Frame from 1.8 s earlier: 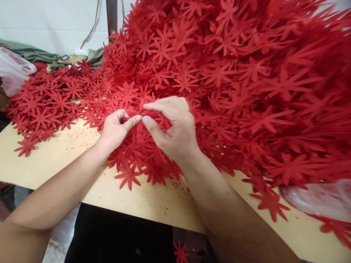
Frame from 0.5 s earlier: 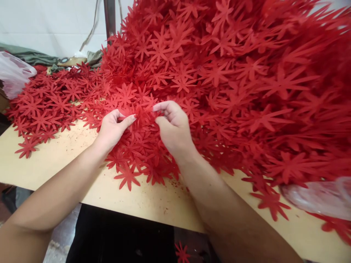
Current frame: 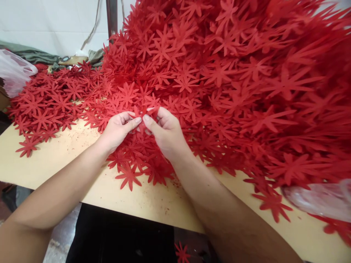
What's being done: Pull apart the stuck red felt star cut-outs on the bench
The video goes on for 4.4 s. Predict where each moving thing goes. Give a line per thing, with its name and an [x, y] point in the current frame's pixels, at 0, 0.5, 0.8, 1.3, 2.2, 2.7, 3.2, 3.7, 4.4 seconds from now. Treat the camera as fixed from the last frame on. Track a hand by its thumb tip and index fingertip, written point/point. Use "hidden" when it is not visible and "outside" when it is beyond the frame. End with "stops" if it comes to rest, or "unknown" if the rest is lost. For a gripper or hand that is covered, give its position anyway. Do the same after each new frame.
stack of red felt stars: [143, 113] [165, 107] [145, 114] [170, 107] [162, 104] [151, 118] [145, 119] [145, 115] [153, 116]
left hand: [146, 118]/[138, 121] [134, 116]/[132, 114] [139, 116]/[135, 116] [135, 111]/[128, 112] [130, 112]/[126, 103] [149, 125]/[149, 114] [143, 119]/[135, 120] [142, 119]/[141, 117] [149, 121]/[147, 115]
right hand: [141, 115]/[146, 115] [155, 103]/[162, 110] [143, 116]/[146, 116] [158, 105]/[162, 108] [159, 103]/[165, 110] [149, 112]/[150, 115] [145, 118]/[142, 124] [146, 114]/[149, 118] [144, 111]/[148, 122]

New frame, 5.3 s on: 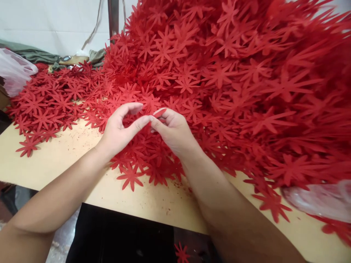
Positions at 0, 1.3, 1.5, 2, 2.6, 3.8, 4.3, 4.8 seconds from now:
stack of red felt stars: [156, 115] [156, 115] [146, 117] [161, 117] [143, 111] [147, 117] [144, 124] [143, 125]
left hand: [149, 119]/[143, 109] [136, 115]/[137, 120] [141, 119]/[138, 115] [146, 120]/[141, 111] [136, 115]/[133, 114] [142, 119]/[138, 128] [145, 125]/[142, 137] [146, 121]/[139, 138]
right hand: [143, 117]/[152, 122] [152, 117]/[158, 116] [148, 120]/[155, 116] [153, 117]/[158, 114] [160, 113]/[163, 109] [151, 115]/[152, 111] [138, 127]/[143, 123] [133, 132]/[144, 124]

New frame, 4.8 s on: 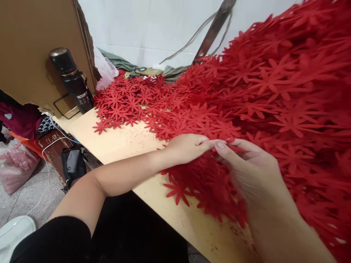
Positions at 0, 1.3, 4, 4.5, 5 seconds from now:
stack of red felt stars: hidden hidden [102, 128] [181, 108] [264, 130]
left hand: [225, 140]/[204, 154] [222, 129]/[212, 135] [106, 130]/[108, 125] [187, 109]/[187, 113] unknown
right hand: [212, 144]/[222, 142] [231, 184]/[217, 180] unknown

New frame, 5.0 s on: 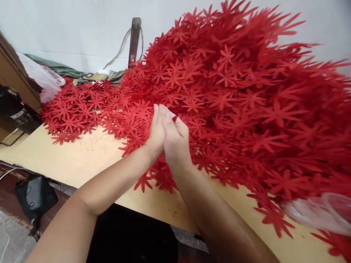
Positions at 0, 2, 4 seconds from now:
right hand: [167, 113]/[159, 106] [174, 113]/[156, 105] [211, 106]/[173, 94]

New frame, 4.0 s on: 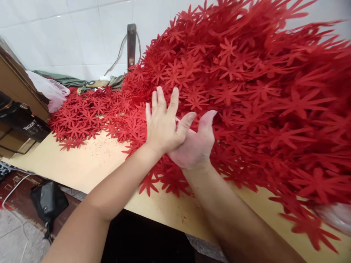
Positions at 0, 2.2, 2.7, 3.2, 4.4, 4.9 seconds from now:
stack of red felt stars: hidden hidden hidden hidden [178, 127] [160, 132]
left hand: [202, 110]/[183, 88] [222, 123]/[194, 95] [217, 131]/[191, 99] [230, 131]/[197, 98] [181, 131]/[175, 131] [161, 128]/[158, 131]
right hand: [211, 105]/[170, 96] [219, 111]/[179, 95] unknown

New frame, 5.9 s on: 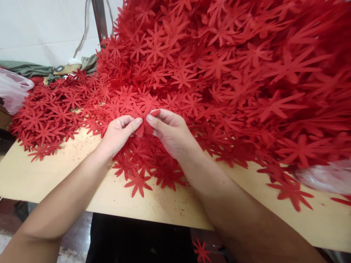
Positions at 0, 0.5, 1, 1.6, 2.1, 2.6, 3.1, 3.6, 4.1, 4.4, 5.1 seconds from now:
stack of red felt stars: [145, 122] [147, 119] [150, 112] [139, 114] [147, 106] [149, 118] [151, 116] [170, 106] [150, 114] [146, 120] [142, 122]
left hand: [147, 118]/[139, 131] [141, 115]/[128, 128] [133, 115]/[128, 104] [143, 118]/[137, 117] [131, 108]/[123, 115] [151, 119]/[133, 130] [143, 116]/[139, 128] [117, 103]/[116, 109] [147, 118]/[142, 111] [145, 124]/[142, 115] [134, 117]/[134, 121]
right hand: [146, 116]/[150, 119] [150, 113]/[157, 116] [152, 108]/[159, 119] [140, 125]/[143, 110] [150, 114]/[151, 103] [145, 120]/[144, 117] [150, 112]/[154, 112] [162, 108]/[167, 106] [145, 116]/[155, 119] [144, 115]/[148, 118] [133, 132]/[137, 122]

